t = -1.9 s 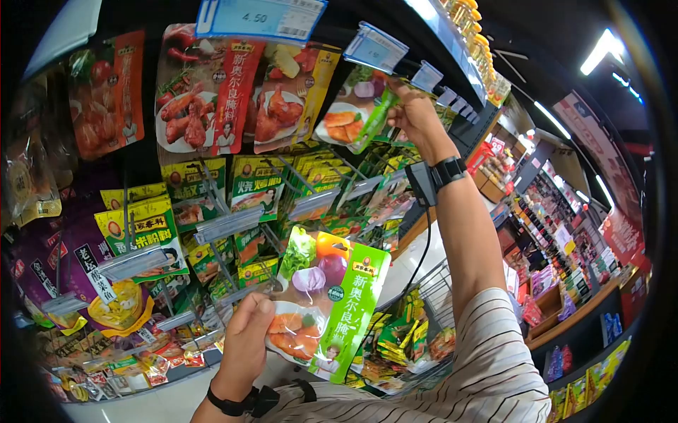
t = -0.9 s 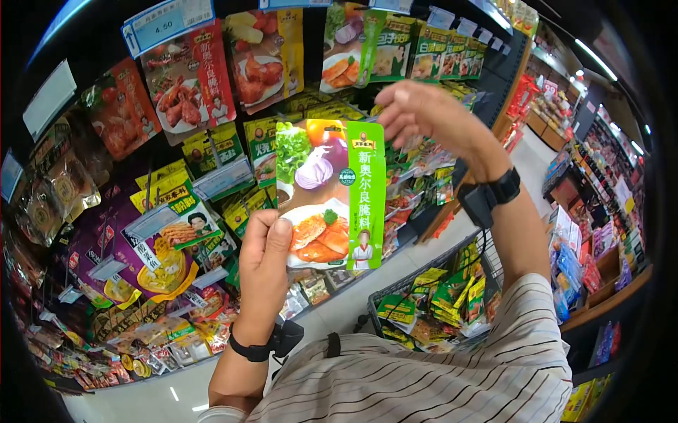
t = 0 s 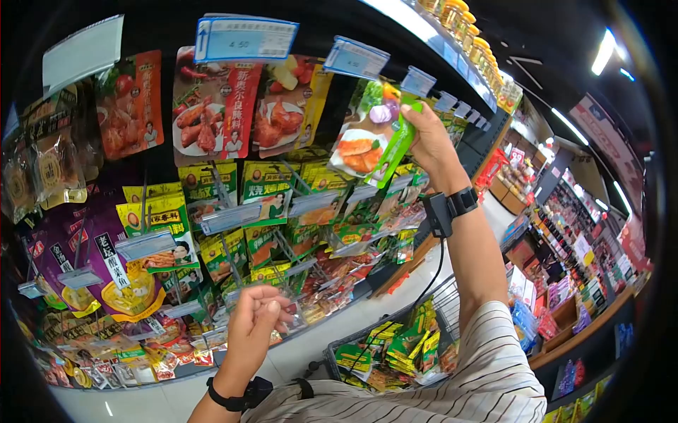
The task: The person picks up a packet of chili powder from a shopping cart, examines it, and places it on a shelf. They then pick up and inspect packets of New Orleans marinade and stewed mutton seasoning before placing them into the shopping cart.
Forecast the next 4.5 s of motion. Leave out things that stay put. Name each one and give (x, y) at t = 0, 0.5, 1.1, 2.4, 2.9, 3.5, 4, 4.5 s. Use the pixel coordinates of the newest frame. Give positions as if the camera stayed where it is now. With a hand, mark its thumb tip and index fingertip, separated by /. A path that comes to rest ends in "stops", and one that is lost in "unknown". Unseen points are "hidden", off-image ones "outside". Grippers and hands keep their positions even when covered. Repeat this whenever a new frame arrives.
light green New Orleans marinade packet: (376, 133) (385, 125) (373, 125) (334, 115) hidden hidden hidden hidden
left hand: (273, 302)/(275, 293) (269, 305)/(272, 300) (273, 307)/(277, 305) (249, 334)/(254, 334) (267, 351)/(271, 353) (302, 366)/(302, 365) (361, 377)/(357, 379) (407, 372)/(402, 376)
right hand: (404, 106)/(401, 98) (412, 95)/(406, 87) (398, 93)/(396, 94) (325, 94)/(333, 76) (391, 195)/(386, 176) (457, 315)/(452, 314) (461, 328)/(459, 328) (456, 325)/(453, 327)

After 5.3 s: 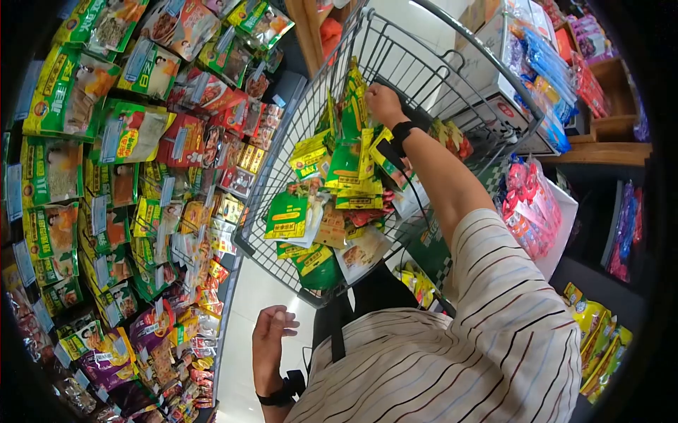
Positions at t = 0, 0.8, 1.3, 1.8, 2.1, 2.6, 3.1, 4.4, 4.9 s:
green and yellow stewed beef and mutton seasoning packet: hidden (346, 112) (346, 112) (346, 112) (346, 112) (346, 112) (344, 130) hidden (325, 142)
left hand: (279, 313)/(284, 310) (282, 300)/(289, 300) (283, 298)/(289, 299) (282, 302)/(287, 300) (282, 304)/(289, 303) (284, 305)/(289, 304) (285, 303)/(291, 301) (278, 312)/(285, 313) (265, 315)/(274, 313)
right hand: (366, 93)/(368, 93) (356, 64)/(358, 61) (351, 67)/(357, 66) (382, 105)/(387, 111) (388, 98)/(393, 105) (329, 115)/(329, 112) (343, 115)/(348, 121) (321, 127)/(326, 127) (319, 109)/(320, 113)

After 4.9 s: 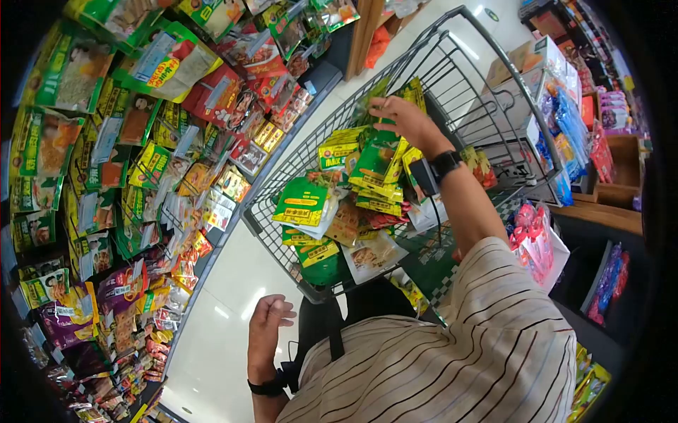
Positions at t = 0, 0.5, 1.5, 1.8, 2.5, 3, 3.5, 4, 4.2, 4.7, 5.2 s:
green and yellow stewed beef and mutton seasoning packet: (381, 135) (379, 144) (354, 134) (197, 316) (153, 316) (155, 306) (207, 305) (262, 308) (280, 301) (295, 305) (300, 304)
left hand: (277, 301)/(284, 300) (243, 294)/(251, 289) (248, 291)/(238, 264) (242, 307)/(184, 279) (146, 321)/(156, 299) (143, 309)/(155, 290) (191, 303)/(201, 290) (242, 311)/(256, 295) (254, 304)/(265, 288) (272, 309)/(279, 292) (277, 310)/(285, 293)
right hand: (386, 103)/(385, 107) (380, 131)/(379, 132) (391, 136)/(368, 127) (251, 358)/(218, 316) (173, 309)/(172, 289) (171, 292)/(171, 288) (224, 297)/(229, 298) (278, 291)/(271, 285) (291, 281)/(284, 278) (307, 288)/(298, 282) (310, 287)/(302, 279)

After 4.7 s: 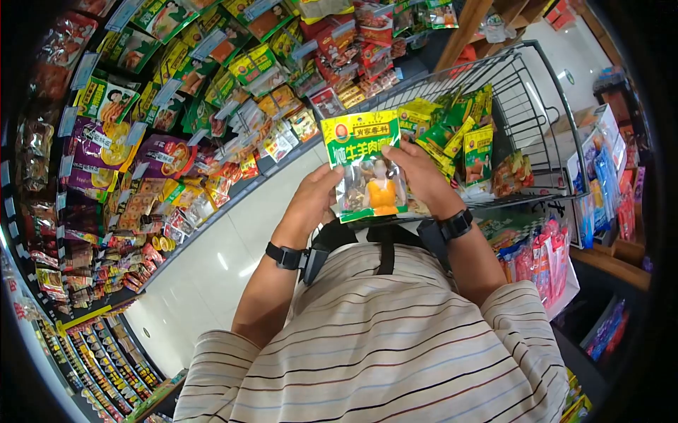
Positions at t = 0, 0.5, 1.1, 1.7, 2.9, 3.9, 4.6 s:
green and yellow stewed beef and mutton seasoning packet: (366, 166) (370, 168) (368, 156) (356, 154) (262, 205) (223, 231) (234, 215)
left hand: (340, 169)/(347, 166) (345, 170)/(354, 166) (358, 166)/(359, 162) (344, 162)/(347, 157) (245, 209)/(258, 205) (206, 235)/(220, 223) (215, 213)/(229, 204)
right hand: (387, 147)/(377, 147) (386, 152)/(378, 152) (386, 151)/(377, 153) (385, 145)/(371, 148) (279, 197)/(274, 201) (229, 239)/(232, 230) (242, 222)/(243, 212)

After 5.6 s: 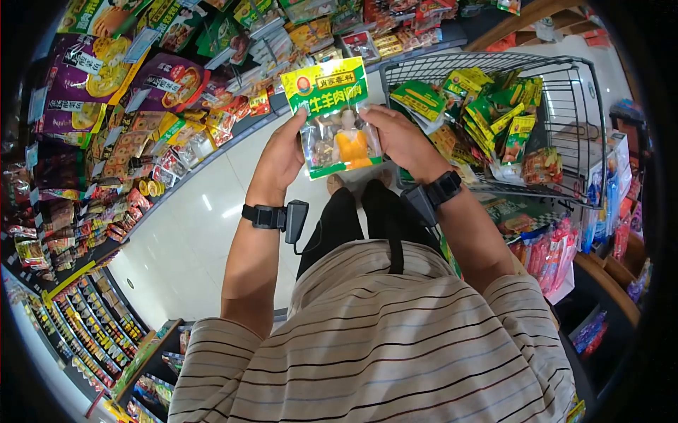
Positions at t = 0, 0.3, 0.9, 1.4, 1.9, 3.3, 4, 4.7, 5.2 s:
green and yellow stewed beef and mutton seasoning packet: (333, 118) (343, 114) (348, 111) (326, 83) (310, 67) (245, 72) (247, 73) (290, 62) (277, 43)
left hand: (300, 109)/(319, 109) (313, 107)/(328, 104) (323, 103)/(337, 104) (301, 75)/(317, 79) (288, 62)/(302, 63) (256, 63)/(283, 57) (258, 63)/(285, 58) (268, 59)/(277, 60) (260, 43)/(267, 44)
right hand: (365, 111)/(354, 114) (376, 109)/(362, 111) (376, 104)/(363, 108) (350, 75)/(339, 81) (330, 54)/(320, 60) (276, 88)/(271, 81) (280, 79)/(274, 75) (305, 59)/(300, 65) (288, 27)/(287, 33)

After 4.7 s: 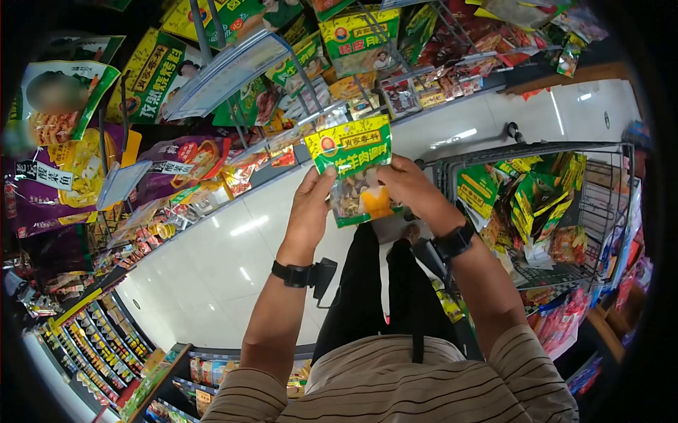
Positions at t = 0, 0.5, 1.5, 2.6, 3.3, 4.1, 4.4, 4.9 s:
green and yellow stewed beef and mutton seasoning packet: (356, 170) (333, 129) (322, 88) hidden hidden hidden hidden hidden
white seasoning packet with food picture: (502, 268) (502, 268) (502, 268) (502, 268) (502, 268) (503, 266) (499, 261) (502, 247)
left hand: (329, 169)/(337, 161) (310, 129)/(318, 127) (292, 97)/(295, 94) (448, 211)/(442, 199) (475, 270)/(478, 261) (463, 243)/(462, 229) (471, 223)/(465, 215) (472, 257)/(470, 245)
right hand: (378, 172)/(367, 172) (351, 109)/(345, 112) (367, 118)/(364, 121) (477, 257)/(467, 257) (496, 299)/(498, 295) (511, 295)/(515, 285) (517, 282)/(518, 275) (527, 259)/(528, 256)

